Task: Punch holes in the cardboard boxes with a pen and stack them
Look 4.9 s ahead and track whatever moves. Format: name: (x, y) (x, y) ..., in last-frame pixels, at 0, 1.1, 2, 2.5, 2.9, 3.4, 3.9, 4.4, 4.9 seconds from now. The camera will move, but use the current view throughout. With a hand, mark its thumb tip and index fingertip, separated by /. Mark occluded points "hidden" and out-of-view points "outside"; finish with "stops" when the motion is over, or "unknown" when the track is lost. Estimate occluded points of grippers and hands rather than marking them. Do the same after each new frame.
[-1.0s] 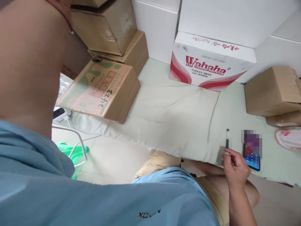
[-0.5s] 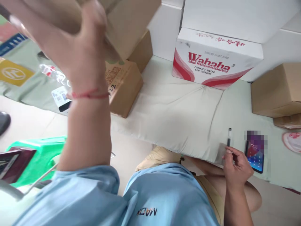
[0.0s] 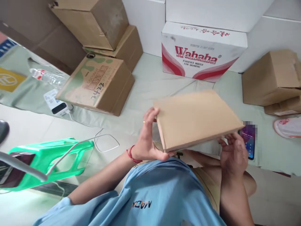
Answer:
small plain cardboard box: (198, 119) (215, 128) (213, 140) (212, 145) (209, 144) (202, 147) (209, 118) (191, 118) (205, 112)
left hand: (175, 156)/(162, 111) (169, 152)/(180, 125) unknown
right hand: (235, 140)/(228, 132) (243, 151)/(236, 144) (203, 175)/(223, 162) (244, 153)/(242, 146) (234, 145)/(227, 147) (230, 174)/(238, 157) (239, 145)/(235, 138) (233, 123)/(238, 108) (219, 138)/(221, 139)

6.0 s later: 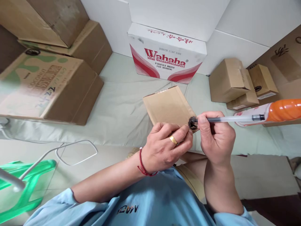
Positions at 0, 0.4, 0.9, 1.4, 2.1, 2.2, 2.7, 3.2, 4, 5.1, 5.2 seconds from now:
small plain cardboard box: (169, 112) (169, 112) (169, 112) (169, 112) (169, 113) (169, 113) (170, 113) (170, 112) (175, 114) (172, 113) (172, 113)
black and clear pen: (230, 119) (230, 117) (235, 118) (228, 121) (232, 119) (234, 119) (210, 127) (193, 133) stops
black smartphone: (223, 136) (223, 136) (223, 136) (223, 136) (223, 136) (223, 136) (223, 136) (216, 132) (216, 138) (213, 150) (212, 150)
left hand: (186, 137)/(191, 135) (185, 138)/(191, 136) (184, 137)/(190, 136) (185, 137)/(189, 137) (185, 137)/(190, 136) (185, 137)/(190, 136) (183, 137)/(185, 137) (183, 136)/(185, 139) (178, 146)/(179, 141) (175, 142)/(183, 139) (174, 143)/(183, 139)
right hand: (200, 118)/(197, 121) (202, 116)/(200, 119) (202, 118)/(199, 122) (198, 120)/(195, 124) (203, 121)/(201, 127) (205, 120)/(202, 126) (201, 128)/(206, 136) (208, 137)/(225, 134) (208, 144)/(220, 142) (192, 160)/(222, 139) (191, 158)/(221, 139)

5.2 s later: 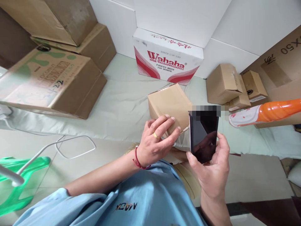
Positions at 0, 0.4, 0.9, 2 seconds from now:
small plain cardboard box: (170, 108) (171, 108) (171, 106) (134, 105)
black smartphone: (204, 134) (204, 134) (221, 132) (206, 134)
right hand: (187, 150)/(214, 133) (187, 148)/(214, 131) (205, 140)/(228, 132) (160, 107)/(157, 105)

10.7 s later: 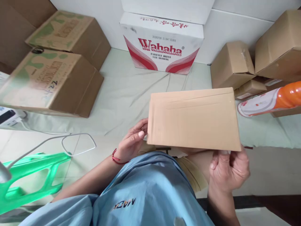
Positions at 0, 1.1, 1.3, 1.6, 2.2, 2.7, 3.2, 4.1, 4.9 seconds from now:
taped brown cardboard box: (193, 119) (173, 127) (166, 134) (167, 130) (165, 121) (166, 121) (157, 120) stops
black and clear pen: hidden hidden (189, 113) (189, 113) (184, 101) (178, 84) (165, 82) (163, 83) (165, 82)
left hand: (142, 132)/(154, 122) (139, 133)/(126, 110) (139, 127)/(133, 112) (150, 113)/(146, 102) (163, 132)/(165, 127) (168, 130)/(172, 118) (151, 110)/(155, 106) stops

